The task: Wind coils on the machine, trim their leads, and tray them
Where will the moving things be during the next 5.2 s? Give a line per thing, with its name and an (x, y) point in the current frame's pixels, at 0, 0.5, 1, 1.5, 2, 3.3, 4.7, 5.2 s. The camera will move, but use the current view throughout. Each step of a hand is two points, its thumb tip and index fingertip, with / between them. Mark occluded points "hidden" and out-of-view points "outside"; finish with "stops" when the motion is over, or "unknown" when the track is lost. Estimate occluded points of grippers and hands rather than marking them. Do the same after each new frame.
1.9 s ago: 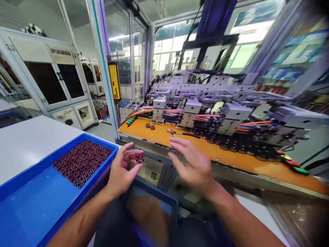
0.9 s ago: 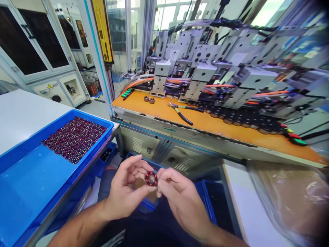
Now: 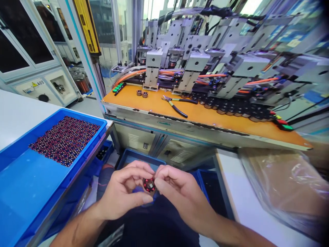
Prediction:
red-wound stator coil: (149, 185) (153, 191) (157, 211) (148, 196) (147, 200) (142, 207) (149, 198) (153, 194)
left hand: (153, 202)/(153, 178) (154, 205)/(157, 185) (157, 227)/(164, 207) (148, 213)/(151, 188) (148, 218)/(152, 192) (140, 229)/(148, 198) (143, 233)/(130, 207) (153, 201)/(156, 189)
right hand: (156, 178)/(162, 192) (160, 187)/(170, 198) (146, 199)/(153, 200) (156, 182)/(167, 195) (154, 191)/(159, 204) (155, 206)/(150, 206) (163, 193)/(157, 199) (167, 197)/(162, 203)

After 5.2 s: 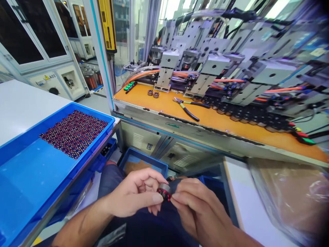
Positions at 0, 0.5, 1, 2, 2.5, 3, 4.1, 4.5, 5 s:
red-wound stator coil: (164, 193) (167, 203) (164, 186) (171, 196) (171, 184) (173, 185) (172, 175) (168, 179) (162, 178)
left hand: (164, 199)/(166, 188) (157, 196)/(163, 188) (162, 211)/(155, 188) (163, 181)/(171, 189) (171, 194)/(168, 183) (174, 198)/(170, 180) (164, 185)/(166, 167) (171, 191)/(175, 173) (162, 185)/(168, 176)
right hand: (180, 197)/(175, 202) (184, 200)/(179, 205) (181, 187)/(176, 190) (186, 191)/(182, 196) (188, 191)/(183, 194) (189, 186)/(186, 194) (176, 177)/(178, 178) (172, 193)/(174, 183) (194, 181)/(192, 186)

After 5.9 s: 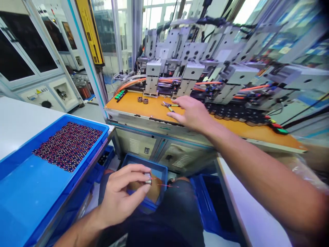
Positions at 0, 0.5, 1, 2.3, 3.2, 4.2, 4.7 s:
red-wound stator coil: (148, 178) (137, 175) (139, 172) (144, 173) (146, 179) stops
green and black wire cutters: (172, 108) (174, 116) (174, 191) (165, 200) (174, 204) (166, 204) (165, 204)
left hand: (146, 186)/(151, 181) (137, 182)/(140, 178) (140, 178)/(143, 173) (144, 182)/(149, 176) (145, 188)/(137, 174) (143, 191)/(138, 172) (143, 191)/(138, 171)
right hand: (167, 116)/(170, 108) (169, 122)/(172, 117) (176, 200)/(171, 178) (168, 221)/(160, 190) (179, 226)/(171, 192) (175, 234)/(164, 194) (174, 227)/(160, 193)

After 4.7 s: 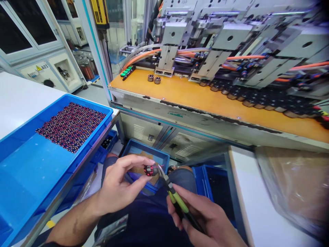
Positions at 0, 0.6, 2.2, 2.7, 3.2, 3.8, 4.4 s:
red-wound stator coil: (151, 169) (139, 166) (76, 163) (79, 165) hidden hidden hidden
green and black wire cutters: (176, 200) (215, 121) hidden hidden (182, 93) (186, 86) (192, 90)
copper-wound stator coil: (151, 78) (151, 78) (151, 78) (151, 78) (151, 78) (151, 78) (124, 67)
left hand: (148, 180)/(145, 160) (135, 167)/(138, 152) (76, 168)/(80, 160) (76, 171)/(81, 158) (65, 155)/(65, 143) (146, 71)/(143, 66) (134, 62)/(127, 54)
right hand: (180, 220)/(168, 185) (207, 132)/(207, 107) unknown

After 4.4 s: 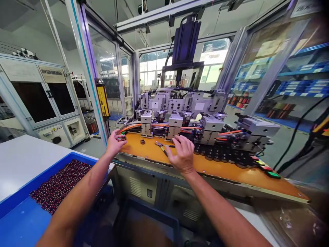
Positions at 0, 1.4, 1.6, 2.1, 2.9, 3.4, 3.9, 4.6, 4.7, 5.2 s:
copper-wound stator coil: (121, 138) (142, 241) (140, 240) (144, 240) outside outside outside outside outside outside
left hand: (128, 136)/(124, 131) outside/(135, 215) outside/(132, 215) outside/(140, 226) outside/(152, 241) outside outside outside outside outside
right hand: (167, 145)/(170, 140) (148, 238)/outside outside (151, 243)/outside (160, 245)/outside outside (150, 239)/outside outside outside outside

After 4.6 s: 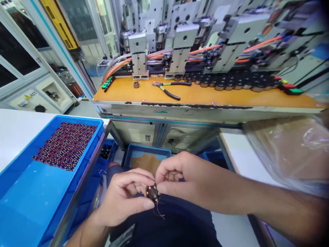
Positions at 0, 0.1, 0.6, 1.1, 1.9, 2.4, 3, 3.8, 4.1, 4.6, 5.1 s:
copper-wound stator coil: (153, 193) (152, 192) (151, 192) (150, 196) (148, 201) (151, 188) (154, 181) (157, 199) (155, 183) (157, 195) (150, 179)
left hand: (154, 209)/(155, 187) (153, 206)/(154, 185) (153, 207)/(153, 182) (154, 219)/(154, 186) (148, 225)/(154, 192) (156, 207)/(156, 181) (154, 192)/(155, 177) (152, 195)/(164, 189) (154, 194)/(153, 181) (147, 187)/(163, 188) (151, 204)/(139, 185)
right hand: (159, 187)/(161, 196) (161, 184)/(161, 195) (158, 184)/(165, 197) (157, 192)/(167, 204) (160, 197)/(156, 200) (163, 185)/(157, 189) (167, 181)/(162, 186) (172, 193)/(166, 201) (170, 185)/(164, 190) (168, 185)/(165, 194) (168, 175)/(162, 179)

